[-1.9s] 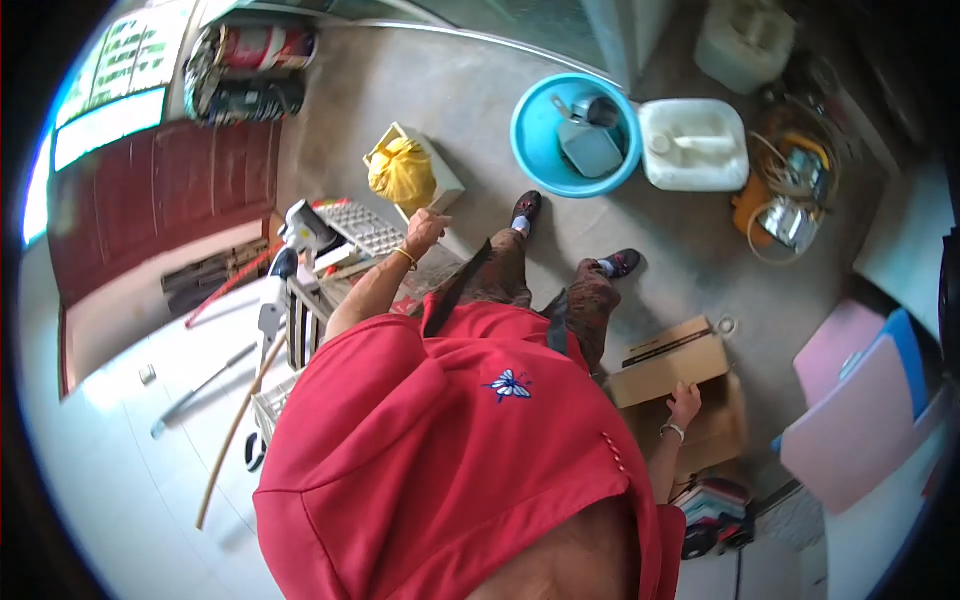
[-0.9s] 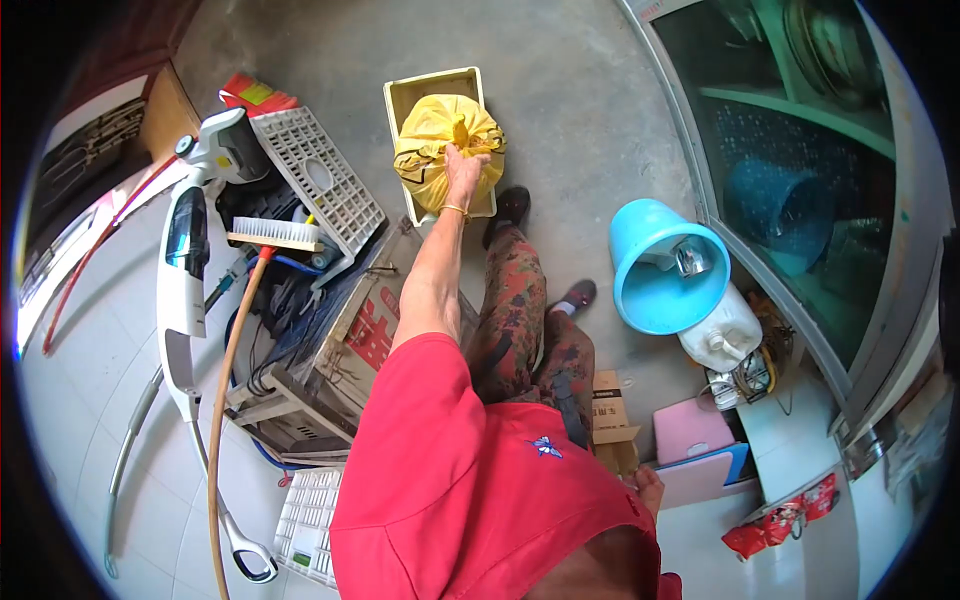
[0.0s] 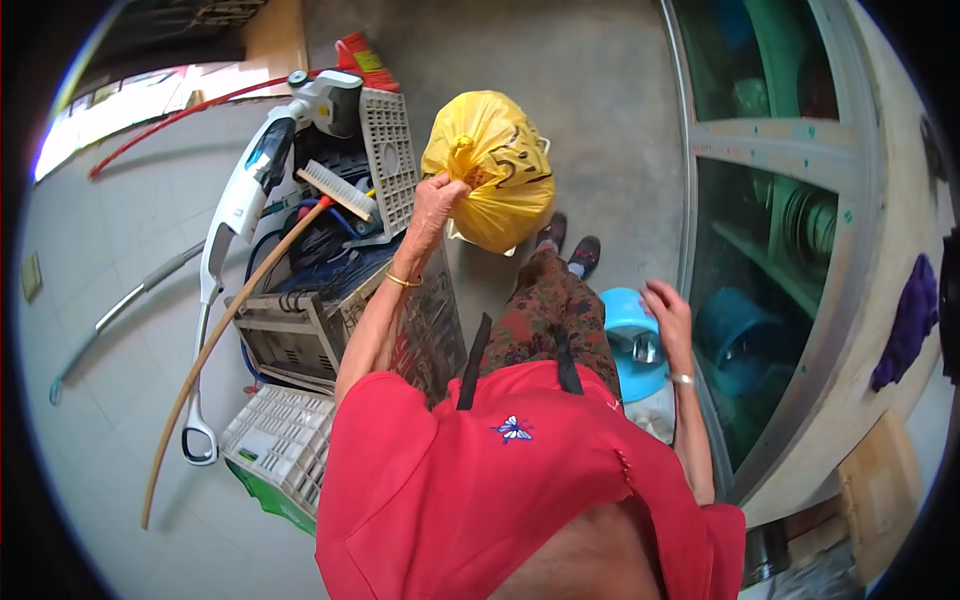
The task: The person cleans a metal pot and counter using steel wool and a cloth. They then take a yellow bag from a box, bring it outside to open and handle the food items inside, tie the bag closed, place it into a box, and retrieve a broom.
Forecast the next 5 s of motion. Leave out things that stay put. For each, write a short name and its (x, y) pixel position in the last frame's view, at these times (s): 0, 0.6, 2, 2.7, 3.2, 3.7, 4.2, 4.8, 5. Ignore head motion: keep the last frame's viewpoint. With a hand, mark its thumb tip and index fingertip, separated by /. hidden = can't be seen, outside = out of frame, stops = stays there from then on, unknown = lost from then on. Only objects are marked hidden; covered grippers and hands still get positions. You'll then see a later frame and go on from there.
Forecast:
yellow plastic bag: (489, 168) (436, 17) outside (152, 31) (132, 49) (128, 80) (117, 128) (106, 160) (106, 167)
left hand: (465, 186)/(469, 188) (434, 27)/(415, 42) outside (147, 40)/(151, 39) (124, 60)/(127, 61) (116, 94)/(120, 93) (114, 131)/(118, 129) (103, 166)/(104, 165) (103, 172)/(105, 171)
right hand: (646, 296)/(646, 283) (500, 2)/(509, 6) unknown

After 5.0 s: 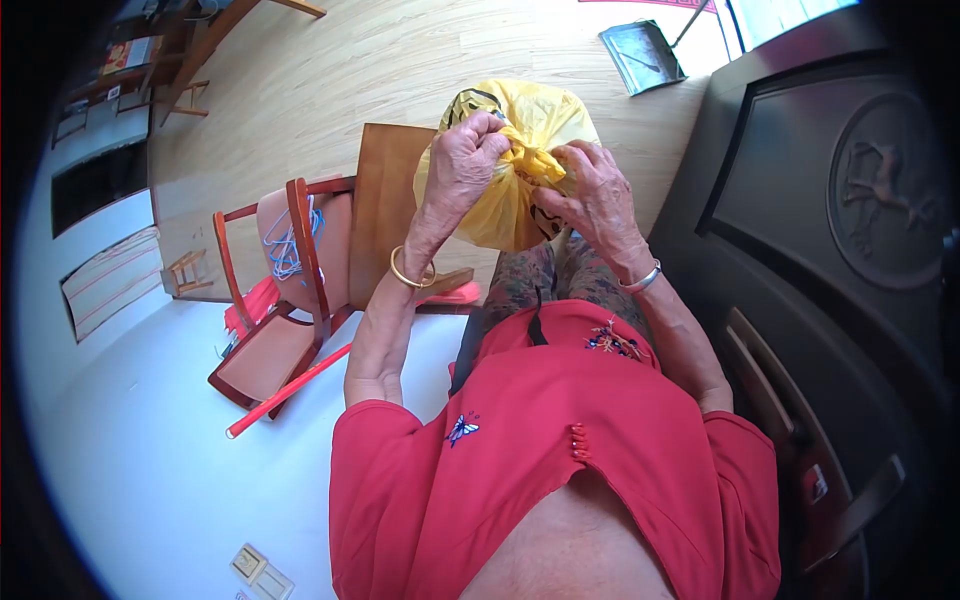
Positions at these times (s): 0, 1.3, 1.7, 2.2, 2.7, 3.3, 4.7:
yellow plastic bag: (513, 165) outside outside hidden hidden hidden hidden
left hand: (503, 137)/(505, 136) outside outside unknown
right hand: (549, 186)/(559, 154) outside outside unknown

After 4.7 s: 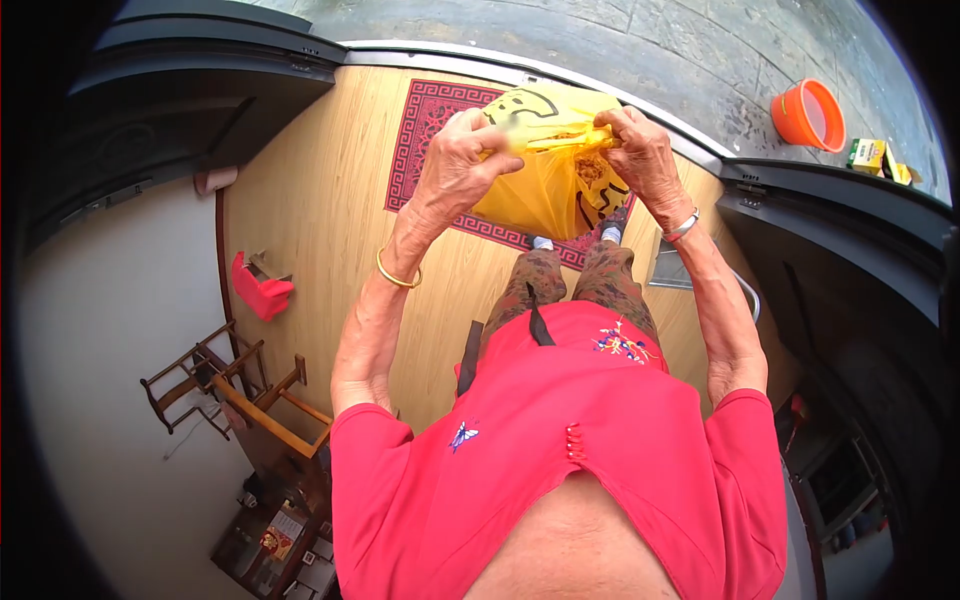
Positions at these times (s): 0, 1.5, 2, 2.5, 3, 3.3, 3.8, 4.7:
yellow plastic bag: (552, 165) (703, 151) (736, 165) (758, 147) (747, 98) (737, 100) (744, 98) (756, 182)
round piece of dried snow fungus: hidden hidden (697, 198) (693, 174) (757, 163) (754, 134) (758, 127) (728, 186)
left hand: (505, 164)/(501, 147) (684, 184)/(699, 151) (662, 192)/(689, 163) (659, 186)/(665, 155) (680, 126)/(660, 113) (678, 77)/(666, 65) (697, 69)/(707, 70) (708, 160)/(699, 142)
right hand: (601, 137)/(596, 122) (757, 134)/(742, 137) (814, 178)/(792, 156) (834, 165)/(813, 148) (836, 166)/(812, 140) (837, 162)/(813, 133) (850, 158)/(827, 129) (817, 175)/(806, 174)

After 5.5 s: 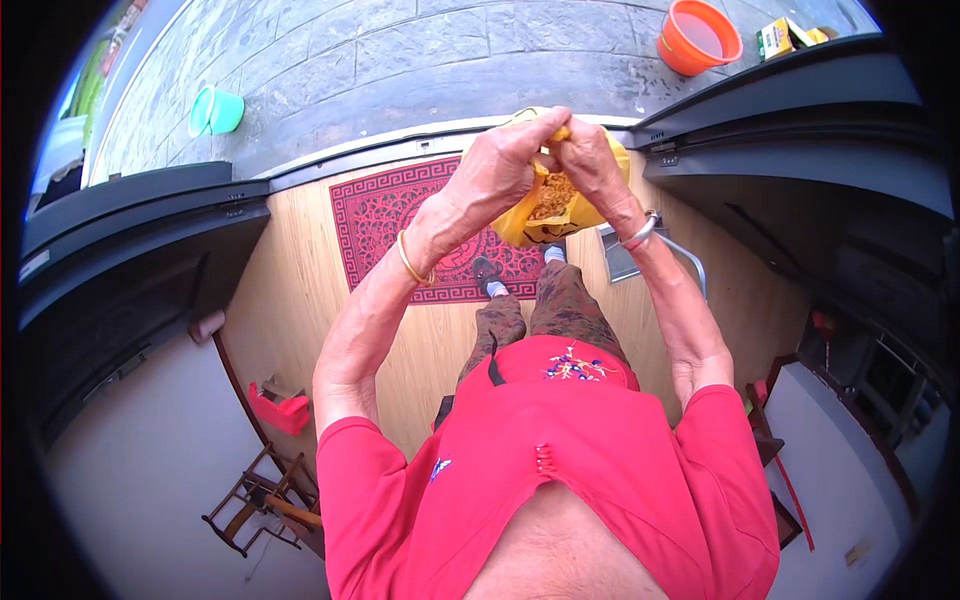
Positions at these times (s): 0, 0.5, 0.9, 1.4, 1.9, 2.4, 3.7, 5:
yellow plastic bag: (558, 195) (571, 182) (554, 131) (453, 99) outside outside hidden hidden
left hand: (548, 156)/(564, 114) (533, 113)/(536, 104) (494, 108)/(514, 102) (476, 110)/(492, 71) (515, 17)/(537, 9) outside unknown
right hand: (551, 134)/(543, 131) (562, 157)/(550, 158) (519, 159)/(513, 149) (473, 73)/(476, 89) (521, 3)/outside outside unknown

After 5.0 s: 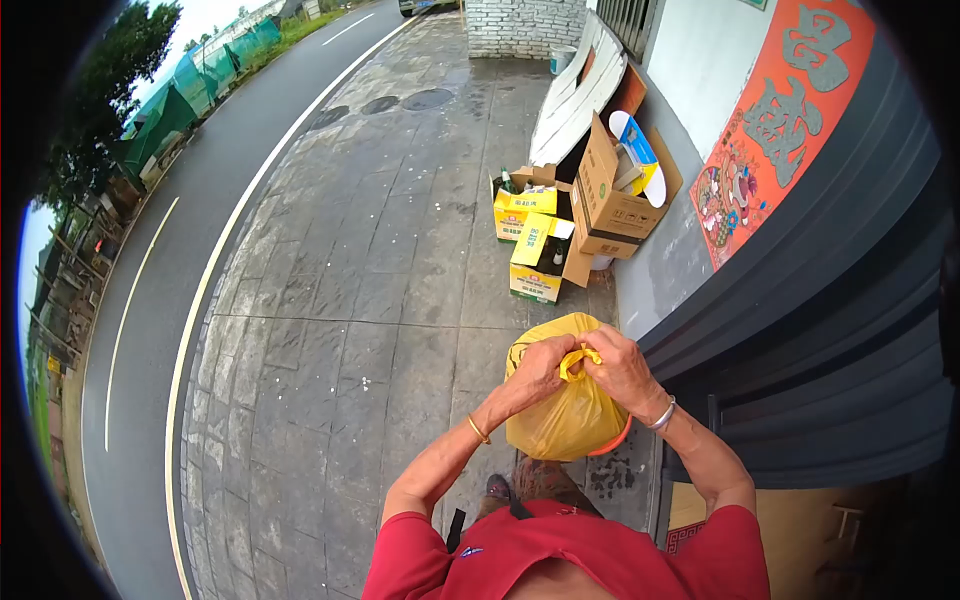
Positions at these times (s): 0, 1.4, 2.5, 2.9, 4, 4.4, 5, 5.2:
yellow plastic bag: (564, 393) (652, 124) (637, 143) (626, 144) (626, 144) (626, 144) hidden hidden
left hand: (572, 364)/(577, 353) (607, 77)/(601, 78) (624, 138)/(619, 135) (611, 128)/(610, 114) (646, 522)/(616, 544) (703, 496)/(704, 499) (741, 473)/(734, 476) (747, 474)/(742, 477)
right hand: (589, 354)/(586, 341) (679, 72)/(685, 74) (640, 144)/(655, 140) (639, 224)/(651, 224) (674, 578)/(684, 592) outside outside outside

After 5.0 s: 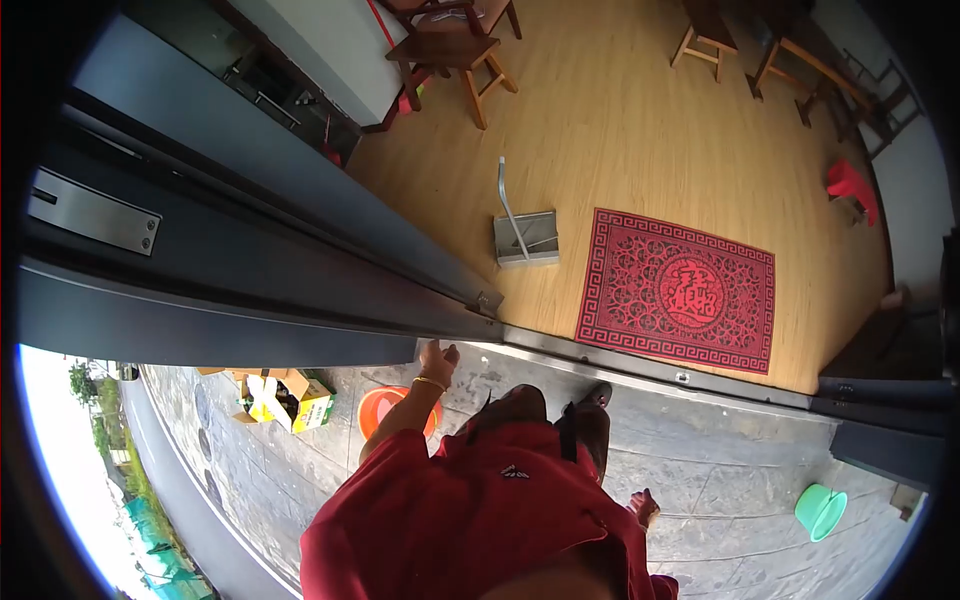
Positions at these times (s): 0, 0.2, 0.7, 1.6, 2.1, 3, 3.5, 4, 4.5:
left hand: (435, 332)/(440, 338) (433, 329)/(437, 333) (428, 321)/(435, 322) (509, 265)/(513, 262) (421, 192)/(423, 193) (336, 124)/(340, 124) (263, 149)/(264, 146) (264, 200)/(266, 197) (246, 205)/(249, 203)
right hand: (645, 487)/(638, 491) (751, 406)/(747, 406) (741, 300)/(742, 295) (634, 82)/(638, 86) (565, 67)/(567, 65) (341, 75)/(349, 74) (289, 111)/(292, 112) (318, 102)/(321, 103) (339, 78)/(341, 79)

